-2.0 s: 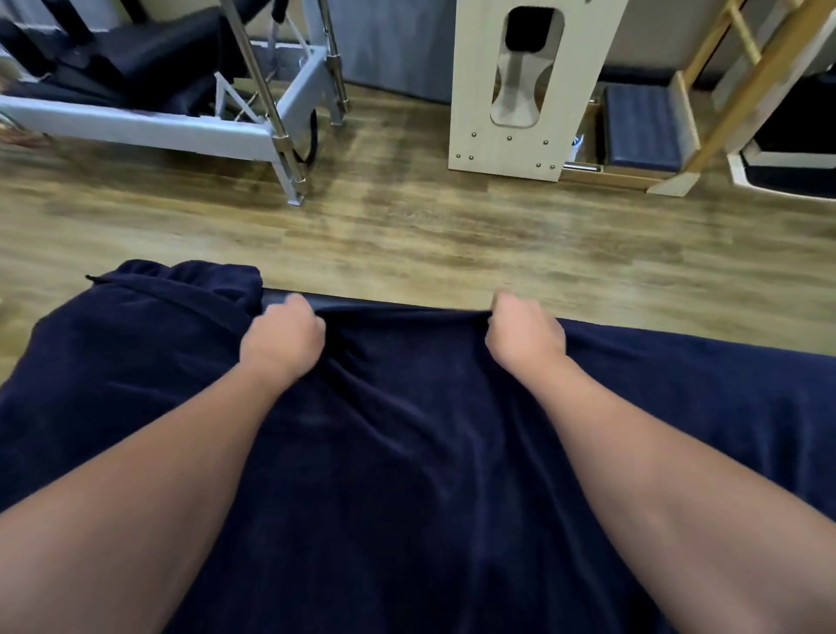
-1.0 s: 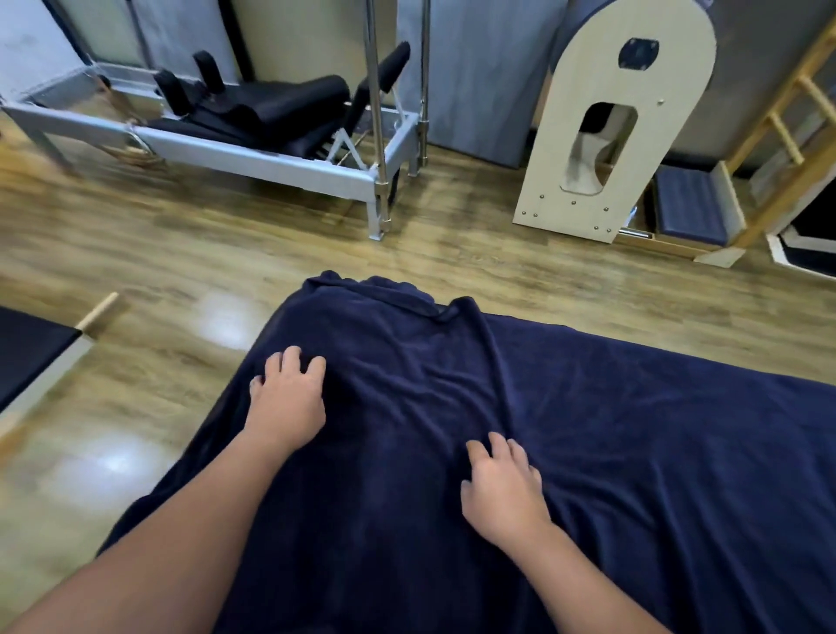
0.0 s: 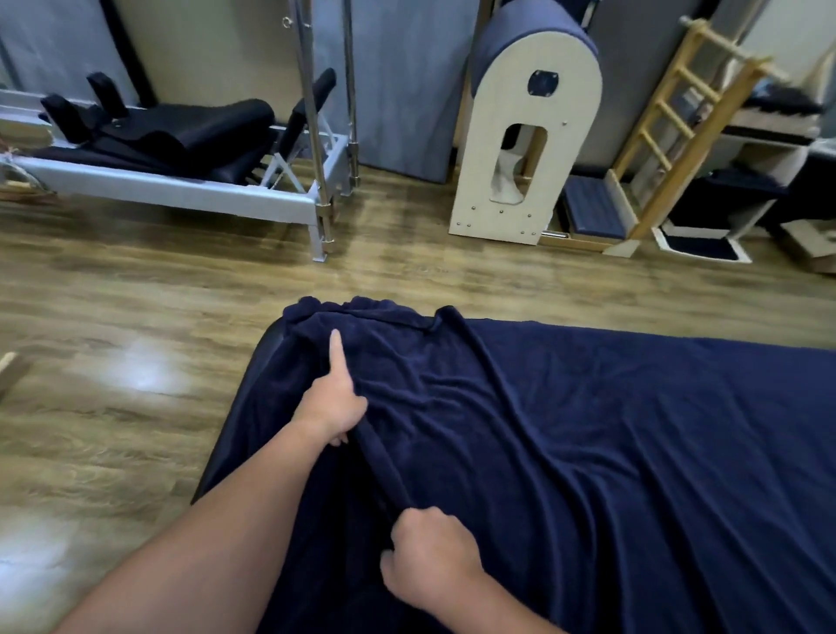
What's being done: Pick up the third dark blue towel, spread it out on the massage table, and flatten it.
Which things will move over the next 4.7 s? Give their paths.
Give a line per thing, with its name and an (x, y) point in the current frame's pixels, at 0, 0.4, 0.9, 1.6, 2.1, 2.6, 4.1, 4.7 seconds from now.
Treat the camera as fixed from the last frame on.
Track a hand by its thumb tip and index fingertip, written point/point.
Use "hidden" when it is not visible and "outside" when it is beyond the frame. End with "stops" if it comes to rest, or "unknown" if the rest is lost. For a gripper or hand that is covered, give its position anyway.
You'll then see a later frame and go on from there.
dark blue towel with white logo: (614, 477) (662, 490) (778, 509) outside outside outside outside outside
left hand: (356, 400)/(336, 330) (407, 356)/(398, 332) (607, 359)/(587, 311) outside outside outside outside outside
right hand: (389, 556)/(404, 564) (568, 579)/(554, 579) outside outside outside outside outside outside

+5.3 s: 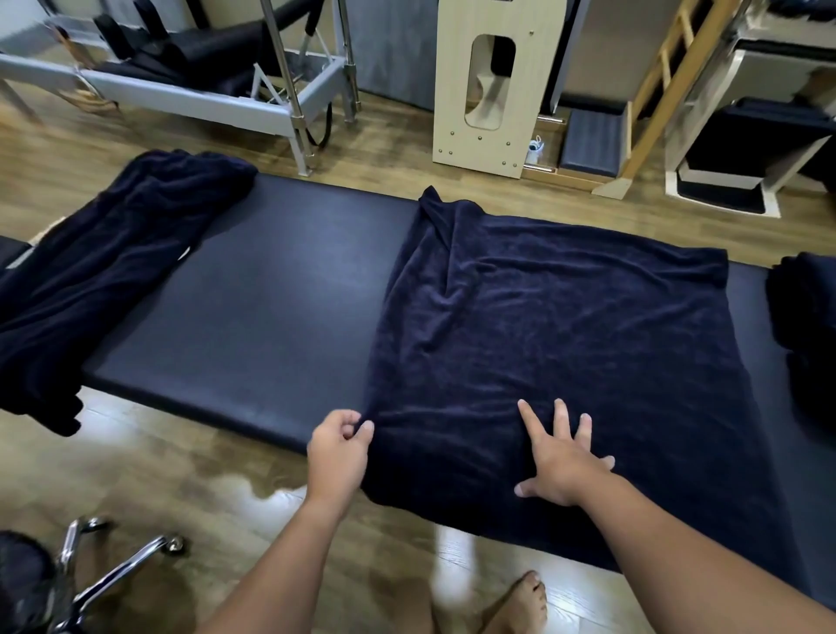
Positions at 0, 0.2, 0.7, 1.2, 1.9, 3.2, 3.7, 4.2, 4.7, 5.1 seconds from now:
dark blue towel with white logo: (562, 366) (563, 364) (555, 363) (549, 365) (537, 373) (548, 368) (551, 331) (558, 318) (549, 311) (529, 296)
left hand: (364, 429)/(364, 437) (394, 444)/(404, 441) (320, 439)/(320, 449) (318, 476)/(333, 472) (270, 484)/(272, 497) (400, 412)/(403, 368) (522, 315)/(510, 269) (453, 232)/(449, 206) (433, 212)/(429, 207) (427, 183)/(408, 179)
right hand: (518, 491)/(521, 400) (518, 491)/(522, 401) (518, 493)/(522, 401) (516, 495)/(521, 403) (516, 496)/(520, 404) (533, 442)/(567, 396) (618, 329)/(629, 322) (651, 255)/(660, 244) (505, 256)/(503, 232) (497, 247)/(500, 220)

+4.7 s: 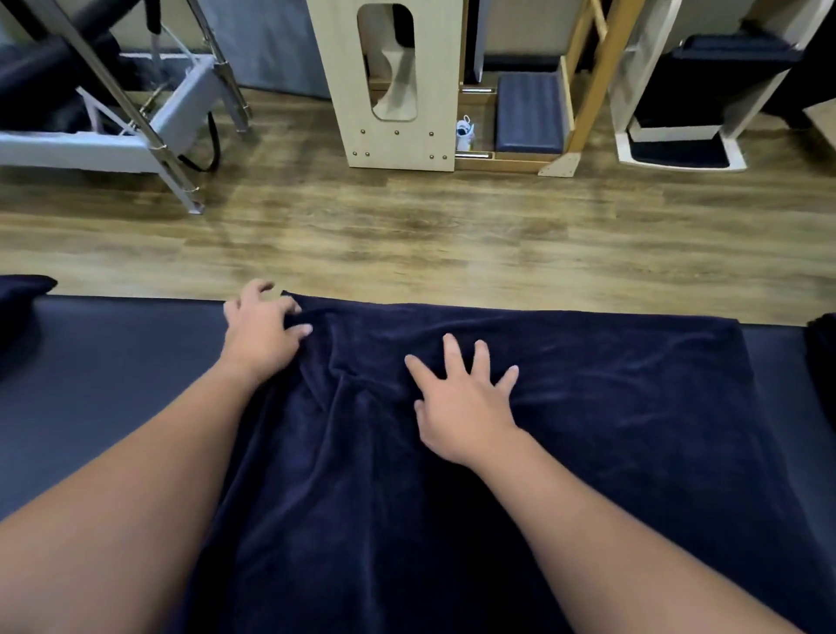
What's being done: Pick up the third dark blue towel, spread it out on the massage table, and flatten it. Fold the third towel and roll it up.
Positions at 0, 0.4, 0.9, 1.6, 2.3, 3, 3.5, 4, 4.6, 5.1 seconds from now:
dark blue towel with white logo: (503, 477) (466, 469) (427, 492) (359, 519) (339, 530) (442, 586) (494, 612) outside outside (504, 464)
left hand: (303, 328)/(296, 319) (285, 284)/(254, 283) (233, 469)/(185, 461) (158, 583)/(148, 588) (171, 630)/outside outside outside outside outside (288, 414)/(290, 387)
right hand: (420, 398)/(413, 352) (407, 379)/(406, 330) (316, 404)/(307, 362) (217, 382)/(207, 348) (251, 345)/(224, 325) outside/(252, 577) outside outside outside (673, 424)/(645, 374)

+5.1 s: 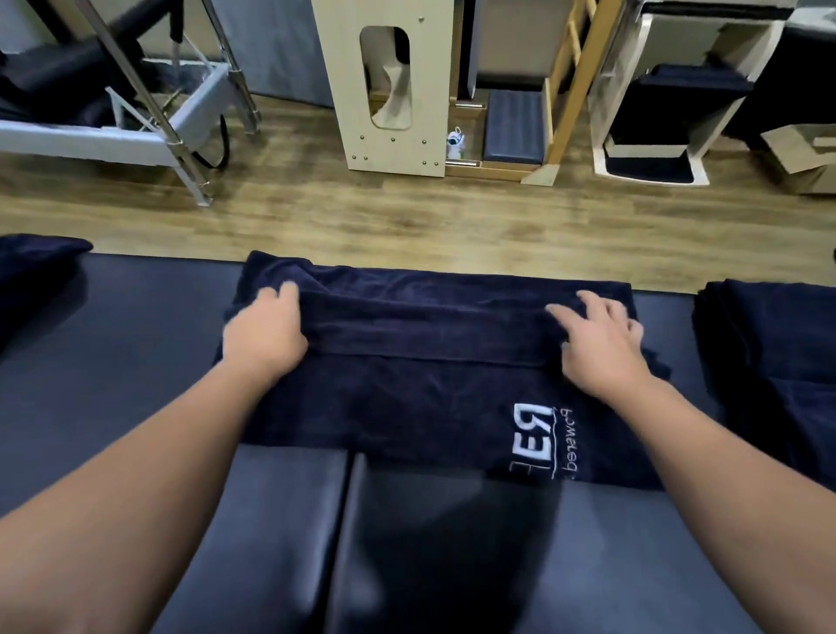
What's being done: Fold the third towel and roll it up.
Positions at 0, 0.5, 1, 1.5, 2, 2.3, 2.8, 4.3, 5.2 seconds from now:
dark blue towel with white logo: (444, 373) (439, 373) (405, 488) (414, 479) (423, 440) (402, 435) (335, 442) (298, 462) (360, 437)
left hand: (285, 326)/(287, 308) (299, 445)/(317, 435) (263, 616)/(269, 600) (285, 473)/(270, 457) (262, 396)/(241, 365) (217, 453)/(191, 427) (163, 508)/(145, 526) (146, 563)/(143, 499) (348, 358)/(340, 347)
right hand: (572, 350)/(556, 314) (579, 502)/(558, 445) outside/(560, 584) (505, 470)/(527, 435) (481, 353)/(474, 318) (345, 365)/(340, 345) (241, 345)/(258, 336) (166, 438)/(162, 418) (477, 322)/(468, 315)

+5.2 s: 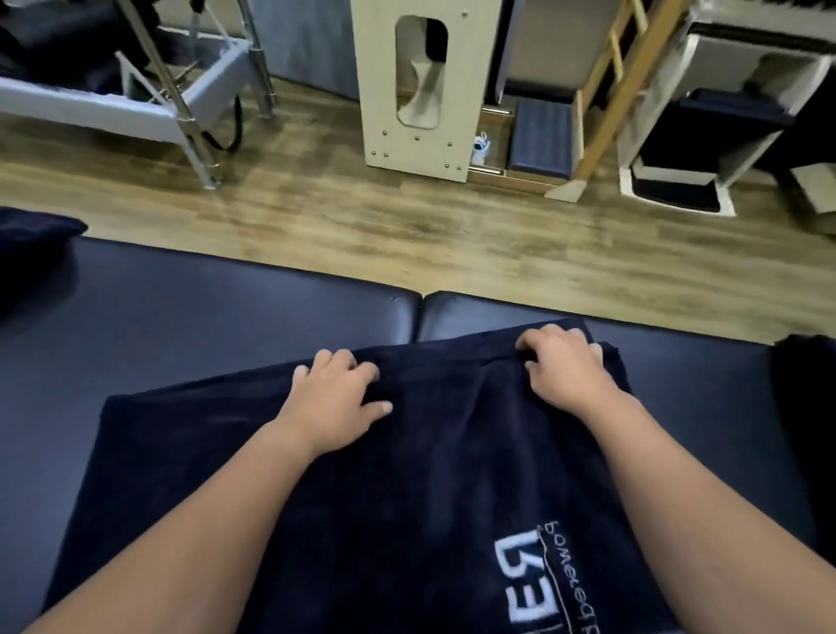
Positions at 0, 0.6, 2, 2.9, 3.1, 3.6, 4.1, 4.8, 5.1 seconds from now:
dark blue towel with white logo: (392, 490) (430, 478) (499, 451) (493, 493) (420, 514) (272, 546) (237, 562) (279, 551) (253, 579)
left hand: (384, 394)/(373, 378) (479, 372)/(467, 339) (577, 337)/(614, 343) (518, 334)/(526, 340) (426, 335)/(445, 341) (137, 404)/(168, 405) (188, 510)/(219, 458) (206, 516)/(168, 450) (224, 607)/(217, 529)
right hand: (534, 360)/(522, 351) (542, 382)/(559, 351) (665, 508)/(689, 520) (675, 602)/(644, 507) outside/(513, 513) outside/(120, 606) outside/(196, 584) (302, 404)/(336, 357) (260, 538)/(272, 447)

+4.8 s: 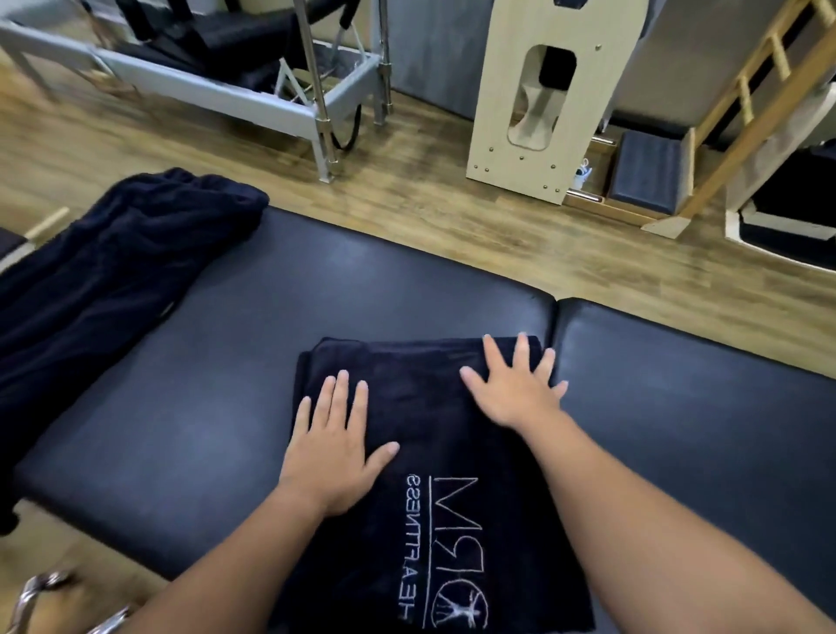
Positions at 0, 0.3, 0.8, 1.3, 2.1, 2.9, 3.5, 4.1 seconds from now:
dark blue towel with white logo: (438, 484) (438, 515) (420, 555) outside (432, 439) (402, 467) outside outside
left hand: (390, 439)/(358, 382) (409, 511)/(396, 452) outside/(364, 571) outside/(311, 618) (370, 431)/(360, 380) (365, 435)/(333, 376) (617, 563)/(595, 463) outside
right hand: (465, 368)/(490, 336) (438, 464)/(450, 396) outside/(533, 570) outside (532, 369)/(549, 389) (466, 455)/(506, 420) outside outside

